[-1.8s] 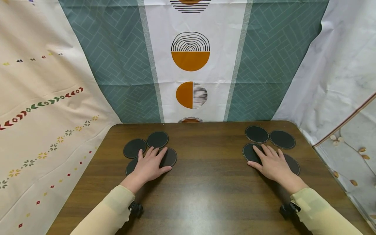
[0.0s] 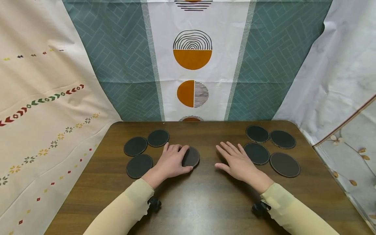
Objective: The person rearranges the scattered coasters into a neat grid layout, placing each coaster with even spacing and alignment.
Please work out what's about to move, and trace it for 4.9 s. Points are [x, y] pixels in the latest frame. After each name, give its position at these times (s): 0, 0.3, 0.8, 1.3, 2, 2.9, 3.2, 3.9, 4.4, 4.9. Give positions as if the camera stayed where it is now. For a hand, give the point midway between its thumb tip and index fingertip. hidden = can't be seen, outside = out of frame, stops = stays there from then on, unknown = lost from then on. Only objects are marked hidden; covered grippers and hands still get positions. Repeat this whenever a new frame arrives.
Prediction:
round black coaster: [188, 157] [196, 158] [200, 160] [200, 159] [201, 155] [209, 160] stops
left hand: [189, 157] [196, 159] [201, 160] [201, 160] [203, 157] [210, 162] [211, 163] [211, 166] [210, 168] unknown

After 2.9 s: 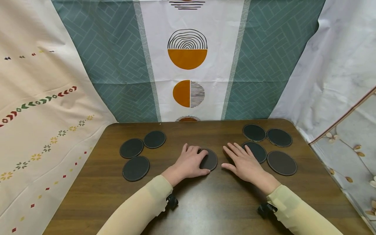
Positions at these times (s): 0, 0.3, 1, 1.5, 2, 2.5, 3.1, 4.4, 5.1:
round black coaster: [254, 153] [254, 153] [254, 153] [254, 153] [254, 153] [254, 153] [254, 153] [249, 152] [238, 156]

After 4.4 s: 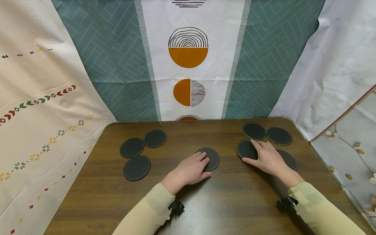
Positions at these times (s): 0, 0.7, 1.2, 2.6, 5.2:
round black coaster: [250, 151] [239, 155] [235, 157] stops
right hand: [245, 150] [235, 154] [231, 156] [228, 158] [277, 160]

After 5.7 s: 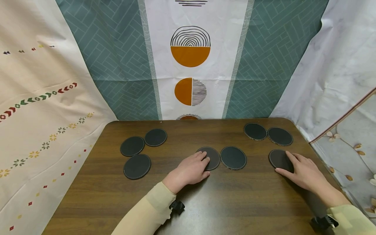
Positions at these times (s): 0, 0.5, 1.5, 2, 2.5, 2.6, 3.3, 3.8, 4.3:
round black coaster: [284, 161] [283, 161] [266, 156] [261, 159] stops
right hand: [281, 161] [280, 159] [263, 156] [258, 158] [257, 158] unknown

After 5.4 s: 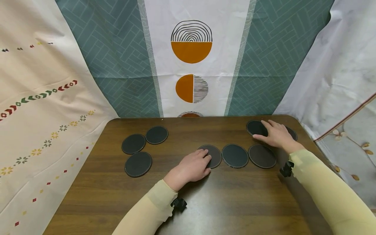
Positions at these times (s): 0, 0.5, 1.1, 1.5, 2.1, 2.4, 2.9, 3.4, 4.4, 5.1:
right hand: [257, 128] [256, 129] [256, 129] [254, 128] [250, 131] [251, 133] [251, 134] [254, 132] [279, 128] [282, 131]

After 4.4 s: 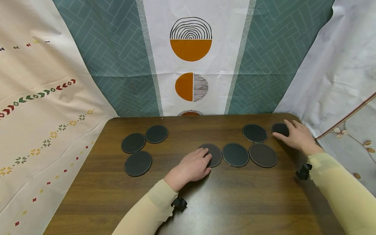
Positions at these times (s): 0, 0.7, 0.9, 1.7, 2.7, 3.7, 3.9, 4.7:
round black coaster: [284, 133] [284, 133] [284, 132] [284, 133] [268, 127] [242, 130] [237, 131] [232, 132]
right hand: [280, 126] [283, 129] [282, 130] [283, 130] [265, 126] [239, 129] [234, 131] [229, 132]

